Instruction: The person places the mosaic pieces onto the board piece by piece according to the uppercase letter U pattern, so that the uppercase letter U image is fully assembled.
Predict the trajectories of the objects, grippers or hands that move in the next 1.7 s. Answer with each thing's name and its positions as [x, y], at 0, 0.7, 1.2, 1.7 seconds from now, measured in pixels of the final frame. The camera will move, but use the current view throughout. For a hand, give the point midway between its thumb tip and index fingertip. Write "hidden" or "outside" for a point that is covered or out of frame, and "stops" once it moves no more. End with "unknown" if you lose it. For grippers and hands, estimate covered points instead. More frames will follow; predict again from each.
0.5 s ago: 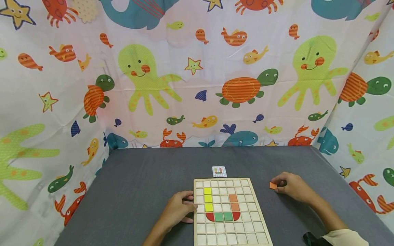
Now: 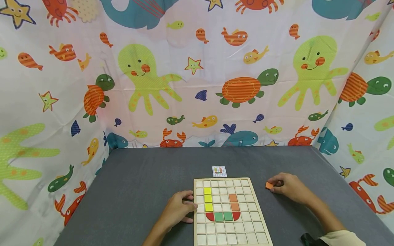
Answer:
orange square mosaic tile: [269, 186] [251, 183] [241, 185] hidden
right hand: [269, 185] [250, 182] [241, 184] unknown

